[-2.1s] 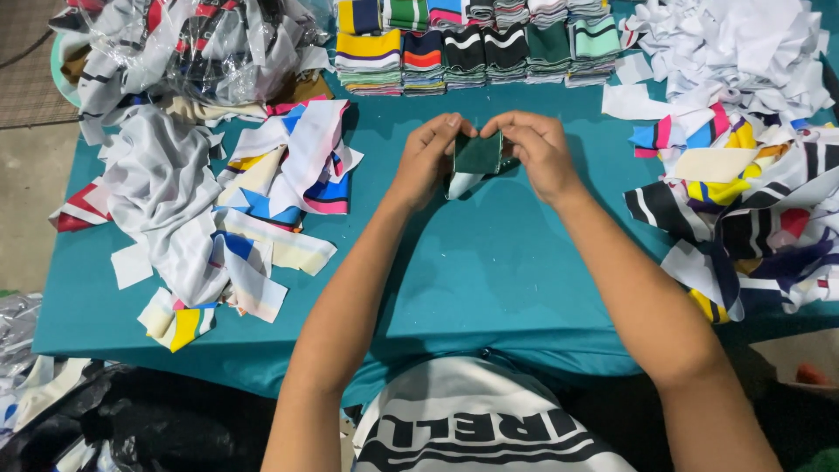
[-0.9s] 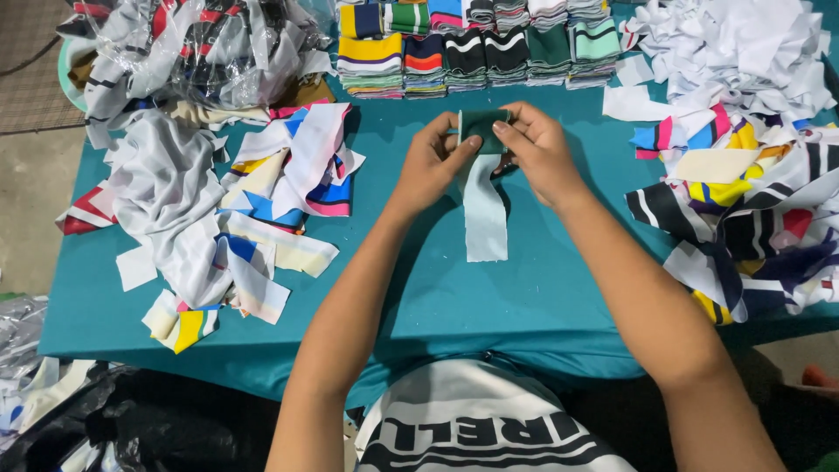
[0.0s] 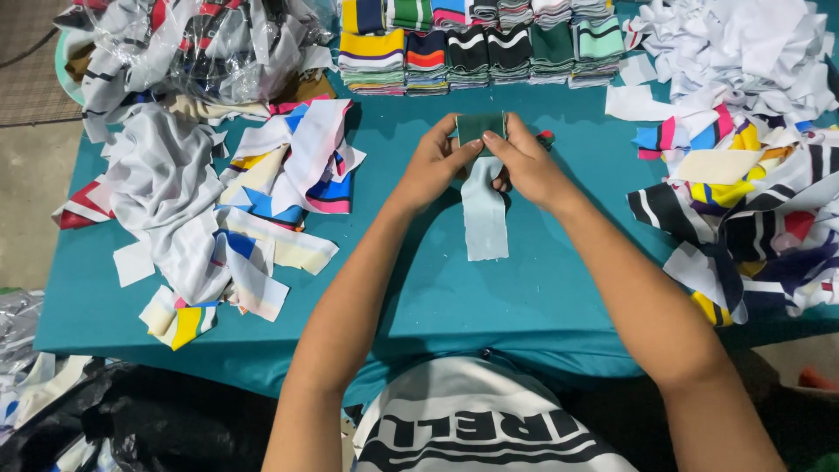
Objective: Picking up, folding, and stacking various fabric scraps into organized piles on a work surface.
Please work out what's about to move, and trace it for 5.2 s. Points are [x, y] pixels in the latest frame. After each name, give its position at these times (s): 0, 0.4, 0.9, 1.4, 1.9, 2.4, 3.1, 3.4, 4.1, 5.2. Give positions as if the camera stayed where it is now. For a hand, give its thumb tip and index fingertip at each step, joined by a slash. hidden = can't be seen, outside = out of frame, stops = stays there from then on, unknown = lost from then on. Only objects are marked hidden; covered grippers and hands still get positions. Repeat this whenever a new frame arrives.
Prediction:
dark green fabric strip with pale back: [482, 177] [480, 168] [478, 170] [479, 161] [480, 155] [479, 144] [483, 148] [483, 155] [483, 139] [474, 144]
left hand: [479, 144]/[485, 129] [486, 148]/[485, 139] [454, 126]/[481, 128] [479, 139]/[485, 124] [475, 137]/[469, 108] [476, 137]/[478, 133] [454, 138]/[477, 133] [477, 149]/[481, 131] [486, 149]/[485, 145] [475, 144]/[476, 111]
right hand: [489, 136]/[479, 132] [487, 139]/[487, 129] [510, 130]/[496, 125] [496, 124]/[477, 109] [491, 127]/[485, 130] [489, 130]/[485, 126] [510, 131]/[494, 123] [504, 124]/[491, 117] [487, 129]/[482, 126] [496, 139]/[486, 124]

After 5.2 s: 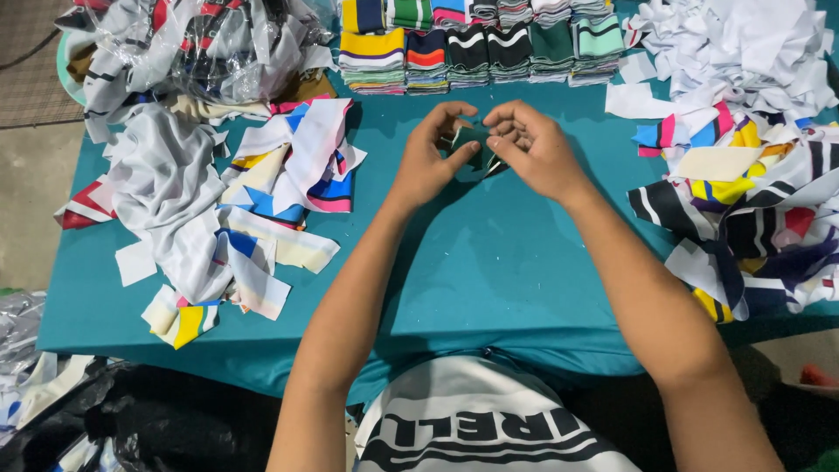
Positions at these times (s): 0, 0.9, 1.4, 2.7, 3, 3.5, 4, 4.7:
dark green fabric strip with pale back: [475, 143] [473, 139] [475, 68] [410, 55] [418, 47] stops
cream fabric strip with golden yellow end: [714, 163] [714, 163] [714, 163] [714, 163] [714, 163] [714, 163] [714, 163] [697, 159]
left hand: [475, 143]/[476, 110] [476, 134]/[470, 131] [493, 169]/[484, 171] [487, 170]/[481, 170] stops
right hand: [496, 137]/[486, 122] [492, 134]/[489, 131] [498, 59]/[504, 68] [422, 53]/[425, 47] [474, 4]/[470, 9] [468, 20]/[472, 30] [490, 47]/[498, 39] [616, 138]/[619, 106]

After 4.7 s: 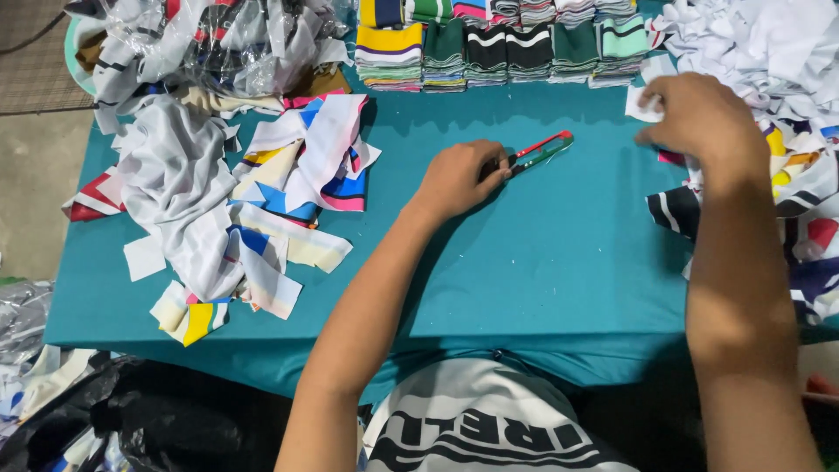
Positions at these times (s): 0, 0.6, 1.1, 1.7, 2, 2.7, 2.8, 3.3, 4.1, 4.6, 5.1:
yellow fabric strip with purple and white stripes: hidden [575, 154] [532, 153] [494, 131] [495, 102] [486, 124] [478, 125] [519, 149] [461, 133] [561, 113] [540, 136]
cream fabric strip with golden yellow end: [738, 166] [727, 160] [661, 186] stops
left hand: [506, 172]/[504, 173] [525, 176]/[522, 132] [506, 145]/[508, 134] [372, 87]/[386, 94] [359, 91]/[374, 105] [431, 114]/[429, 85] [411, 110]/[406, 83] [499, 136]/[481, 98] [450, 121]/[459, 93] [508, 173]/[506, 143] [526, 148]/[529, 185]
right hand: [640, 139]/[643, 107] [567, 153]/[561, 122] [539, 134]/[542, 110] [581, 106]/[576, 102] [626, 72]/[629, 80] [547, 120]/[554, 122] [541, 140]/[548, 134] [536, 145]/[529, 148] [527, 144]/[526, 125] [634, 67]/[630, 66] [518, 160]/[511, 140]

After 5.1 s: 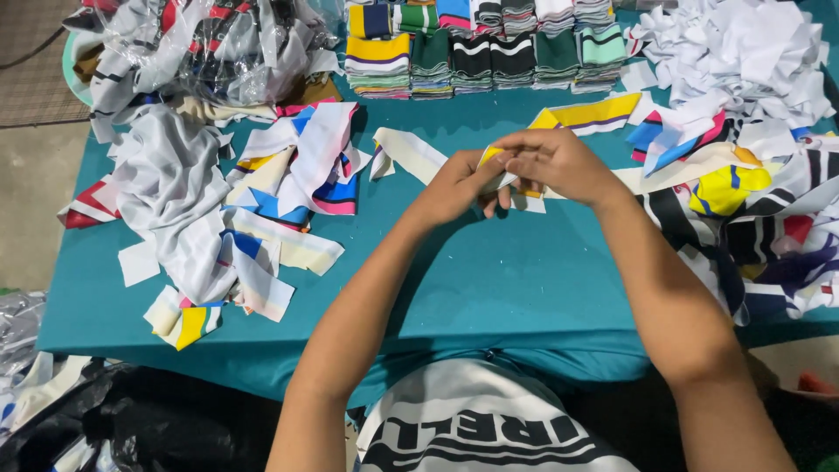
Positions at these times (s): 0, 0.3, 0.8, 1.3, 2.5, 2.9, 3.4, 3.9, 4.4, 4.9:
yellow fabric strip with purple and white stripes: [524, 142] [535, 117] [545, 127] [522, 126] [483, 116] [458, 111] [462, 111] [477, 126] [517, 125] [488, 176]
cream fabric strip with golden yellow end: [638, 180] [638, 180] [638, 180] [638, 180] [638, 180] [638, 180] [625, 171] [648, 162] stops
red and green thread snips: [509, 162] [509, 162] [509, 162] [509, 162] [509, 162] [513, 158] [550, 139] stops
left hand: [510, 153]/[514, 189] [491, 153]/[496, 150] [465, 153]/[499, 168] [483, 144]/[500, 150] [475, 135]/[457, 152] [375, 91]/[398, 110] [389, 92]/[414, 98] [462, 116]/[479, 135] [490, 167]/[479, 168] [462, 172]/[461, 188]
right hand: [504, 165]/[497, 147] [607, 76]/[606, 84] [609, 75]/[602, 83] [483, 156]/[493, 145] [519, 136]/[516, 122] [508, 165]/[501, 152] [587, 140]/[591, 172] [496, 167]/[490, 129] [583, 83]/[576, 90] [553, 96]/[553, 106]

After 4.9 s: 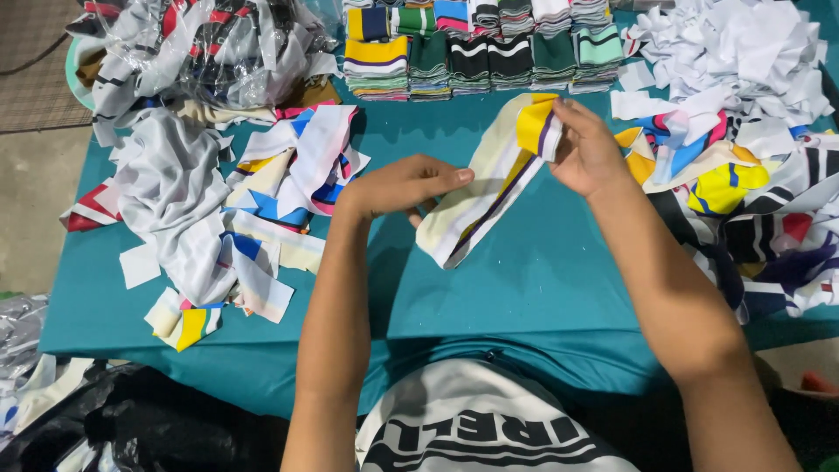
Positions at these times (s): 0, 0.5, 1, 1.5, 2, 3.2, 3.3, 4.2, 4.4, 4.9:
yellow fabric strip with purple and white stripes: [488, 177] [478, 192] [450, 184] [471, 208] [470, 209] [470, 207] [470, 207] [470, 200] stops
left hand: [462, 174]/[461, 189] [478, 135]/[479, 133] [420, 103]/[428, 103] [481, 131]/[483, 149] [486, 138]/[482, 156] [485, 139]/[482, 155] [484, 138]/[480, 155] [479, 146]/[478, 146] stops
right hand: [551, 97]/[552, 108] [521, 126]/[506, 128] [466, 204]/[460, 197] [493, 149]/[492, 144] [494, 139]/[489, 157] [494, 137]/[486, 151] [494, 137]/[485, 150] [483, 143]/[485, 145] stops

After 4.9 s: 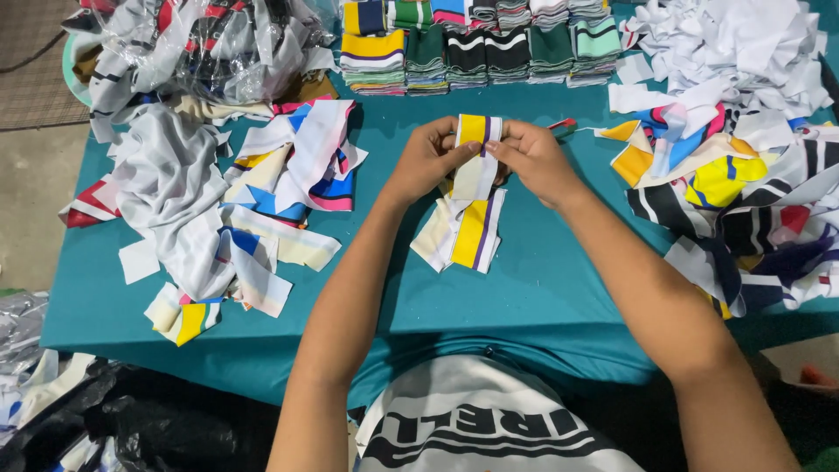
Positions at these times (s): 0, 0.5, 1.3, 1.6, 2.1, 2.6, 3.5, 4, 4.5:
left hand: [477, 144]/[477, 139] [471, 140]/[478, 132] [436, 106]/[467, 140] [466, 133]/[465, 107] [474, 134]/[473, 134] [477, 142]/[471, 142] [473, 138]/[477, 135] [478, 144]/[471, 108] [477, 137]/[478, 135]
right hand: [482, 141]/[479, 145] [484, 138]/[481, 136] [508, 133]/[488, 138] [502, 132]/[486, 135] [482, 142]/[475, 135] [477, 145]/[471, 136] [505, 141]/[483, 142] [488, 136]/[481, 132] [480, 143]/[475, 140]

